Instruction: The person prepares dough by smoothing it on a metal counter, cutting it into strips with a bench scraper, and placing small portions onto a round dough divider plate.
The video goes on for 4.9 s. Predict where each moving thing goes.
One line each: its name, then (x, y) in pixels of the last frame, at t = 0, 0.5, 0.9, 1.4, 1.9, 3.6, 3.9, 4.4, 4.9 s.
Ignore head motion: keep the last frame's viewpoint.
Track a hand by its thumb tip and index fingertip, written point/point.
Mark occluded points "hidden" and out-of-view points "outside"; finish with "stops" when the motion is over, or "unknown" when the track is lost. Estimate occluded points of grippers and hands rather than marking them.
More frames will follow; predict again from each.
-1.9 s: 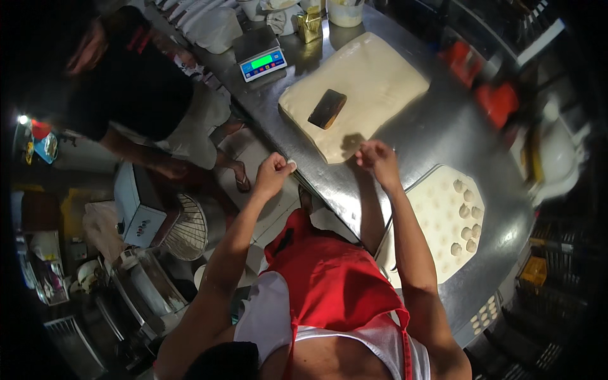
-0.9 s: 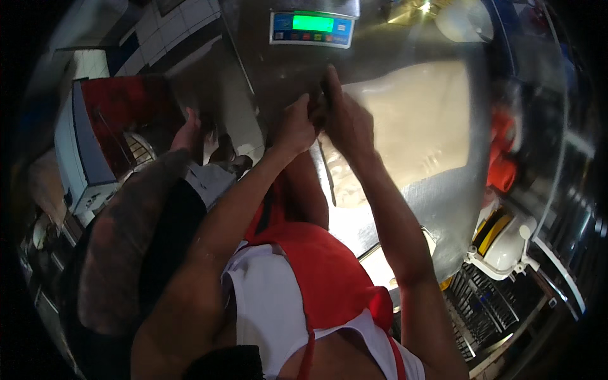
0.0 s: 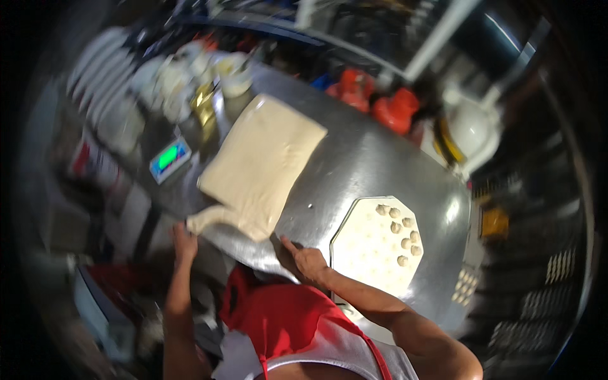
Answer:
dark bench scraper: (282, 250) (243, 173) (249, 180) stops
strip of dough: (220, 216) (242, 224) (248, 231) (269, 255) (265, 244) (316, 237) (288, 257) (268, 257) (302, 237)
left hand: (191, 230)/(182, 223) (223, 226)/(218, 206) (246, 239)/(248, 220) (245, 262)/(237, 253) (238, 244)/(233, 236) (315, 244)/(323, 225) (329, 240)/(331, 230) (335, 235)/(335, 234) (318, 232)/(325, 216)
right hand: (296, 257)/(283, 232) (247, 195)/(253, 164) (245, 246)/(249, 231) (279, 265)/(283, 244) (289, 253)/(308, 235) (374, 223)/(382, 220) (338, 234)/(342, 230) (348, 222)/(349, 232) (358, 220)/(362, 218)

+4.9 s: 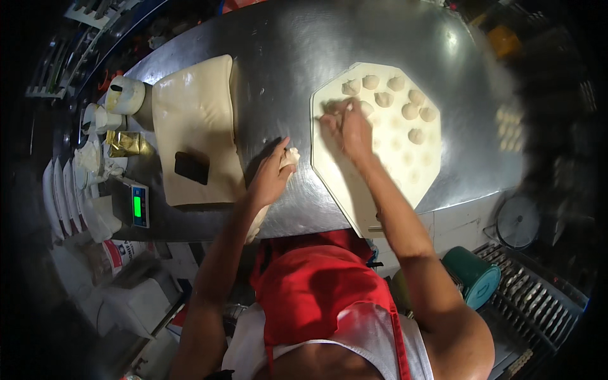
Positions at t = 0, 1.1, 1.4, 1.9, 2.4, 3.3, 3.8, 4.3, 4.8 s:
strip of dough: (275, 180) (263, 214) (273, 202) (267, 207) (280, 188) (264, 203) (266, 187) (272, 199) (267, 207)
small dough ball: hidden hidden hidden (249, 194) (289, 168) (354, 128) stops
left hand: (289, 164)/(287, 139) (292, 168)/(293, 144) (303, 174)/(301, 168) (294, 161)/(295, 155) (293, 173)/(290, 158) (275, 192)/(283, 187) (288, 200)/(288, 192) (281, 190)/(279, 181) (279, 184)/(274, 182)
right hand: (325, 119)/(330, 112) (325, 135)/(331, 129) (304, 150)/(306, 144) (244, 191)/(252, 183) (343, 132)/(350, 118) (270, 191)/(284, 186) (260, 211)/(265, 203) (264, 210)/(267, 211) (308, 190)/(320, 179)

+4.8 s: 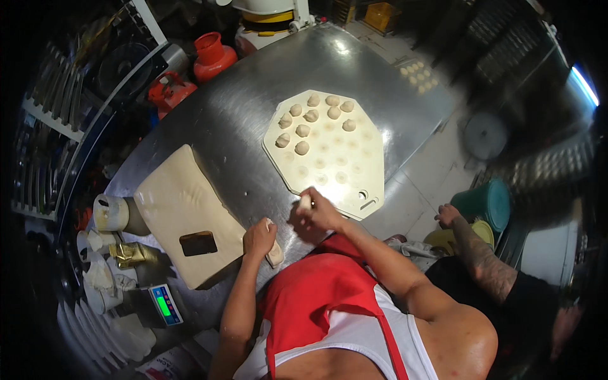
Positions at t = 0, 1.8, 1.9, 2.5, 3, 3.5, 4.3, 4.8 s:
strip of dough: (273, 249) (275, 243) (281, 236) (301, 212) (299, 196) (301, 199) (303, 204) (302, 221)
small dough ball: (305, 202) (314, 131) stops
small dough ball: hidden (289, 199) (305, 192) (328, 140) (329, 125) stops
small dough ball: hidden hidden hidden hidden hidden (309, 165) (328, 149) (328, 149)
left hand: (272, 225)/(268, 227) (288, 215)/(287, 212) (303, 205)/(299, 199) (300, 198)/(297, 188) (298, 191)/(288, 172) (308, 181)/(304, 180) (302, 201)/(294, 181) (313, 188)/(309, 191)
right hand: (296, 211)/(300, 201) (283, 205)/(295, 197) (292, 193)/(304, 190) (324, 146)/(325, 135) (299, 180)/(297, 172) (296, 164)/(305, 163) (311, 170)/(311, 164) (306, 177)/(314, 173)

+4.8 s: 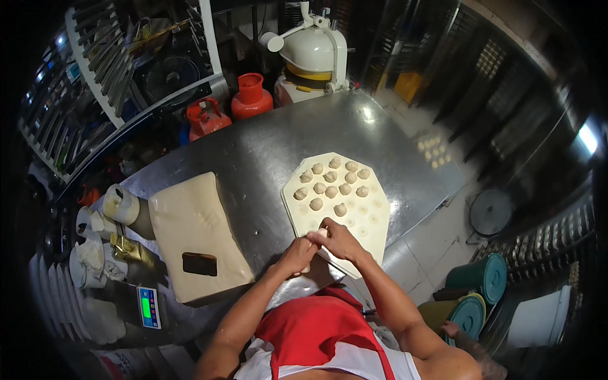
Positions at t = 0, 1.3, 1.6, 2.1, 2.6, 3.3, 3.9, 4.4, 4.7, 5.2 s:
strip of dough: (302, 269) (296, 259) (294, 264) (264, 272) (282, 261) (296, 242) (287, 269) (287, 261) (294, 251) (294, 261)
small dough ball: (322, 233) (361, 192) (350, 202) stops
small dough ball: hidden hidden hidden hidden hidden hidden (291, 232) (301, 207) stops
left hand: (319, 241)/(315, 244) (303, 248)/(300, 232) (298, 249)/(294, 239) (267, 261)/(264, 259) (282, 257)/(283, 249) (299, 251)/(299, 252) (294, 247)/(291, 243) (290, 258)/(281, 243) (299, 258)/(297, 258) (304, 256)/(302, 252)
right hand: (315, 230)/(323, 228) (346, 210)/(350, 202) (333, 214)/(332, 204) (299, 237)/(301, 250) (332, 215)/(339, 205) (297, 236)/(299, 231) (292, 243)/(291, 236) (293, 235)/(290, 230) (294, 241)/(298, 239) (290, 247)/(295, 245)

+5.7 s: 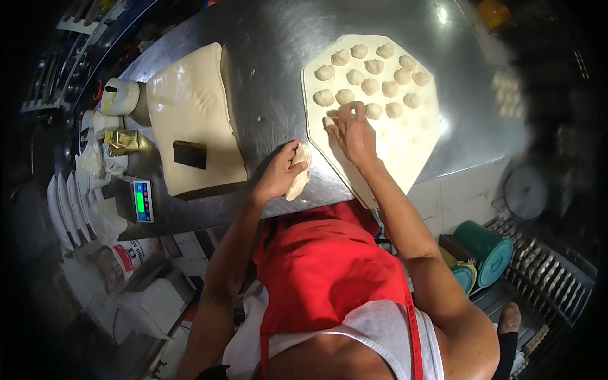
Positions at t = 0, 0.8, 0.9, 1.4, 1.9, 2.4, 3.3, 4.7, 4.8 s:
strip of dough: (299, 171) (313, 147) (314, 144) (313, 161) (313, 157) (319, 148) (330, 134) hidden hidden
small dough ball: hidden (318, 155) (270, 191) (355, 120) (361, 121) stops
small dough ball: hidden hidden hidden hidden hidden (286, 168) (432, 101) stops
left hand: (305, 164)/(303, 144) (324, 160)/(320, 158) (319, 155)/(317, 150) (315, 158)/(309, 134) (321, 164)/(324, 163) (318, 160)/(313, 156) (329, 140)/(327, 115) (242, 208)/(232, 210) (242, 208)/(231, 212)
right hand: (330, 129)/(334, 118) (300, 157)/(311, 158) (270, 177)/(282, 171) (354, 128)/(358, 120) (314, 145)/(326, 146) (291, 158)/(297, 154) (341, 130)/(341, 114) (374, 105)/(373, 101) (359, 104)/(356, 100)

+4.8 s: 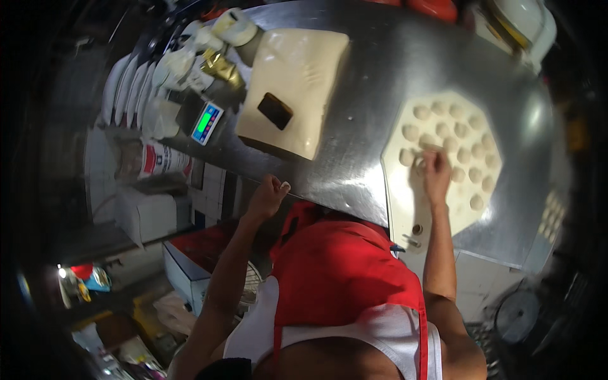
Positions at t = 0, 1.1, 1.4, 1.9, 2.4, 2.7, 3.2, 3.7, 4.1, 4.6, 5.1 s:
dark bench scraper: (275, 111) (235, 131) (252, 134) (347, 173) (270, 100) stops
strip of dough: hidden (269, 152) (278, 151) (261, 154) (271, 152) (273, 164) (322, 160) (307, 183) (299, 198) (299, 192) (328, 169)
small dough ball: hidden hidden hidden hidden hidden hidden hidden hidden hidden (314, 187) (390, 174)
left hand: (287, 185)/(275, 183) (256, 138)/(253, 139) (258, 140)/(253, 140) (238, 176)/(232, 174) (263, 161)/(264, 148) (251, 171)/(259, 159) (295, 163)/(295, 145) (312, 194)/(320, 171) (325, 204)/(330, 200) (343, 185)/(345, 181) (336, 179)/(345, 159)
right hand: (428, 153)/(427, 148) (240, 138)/(223, 124) (256, 135)/(231, 127) (364, 177)/(335, 157) (264, 156)/(250, 121) (291, 184)/(308, 168) (334, 121)/(360, 100) (360, 211)/(365, 190) (324, 190)/(338, 184) (315, 174)/(326, 176) (382, 180)/(391, 174)

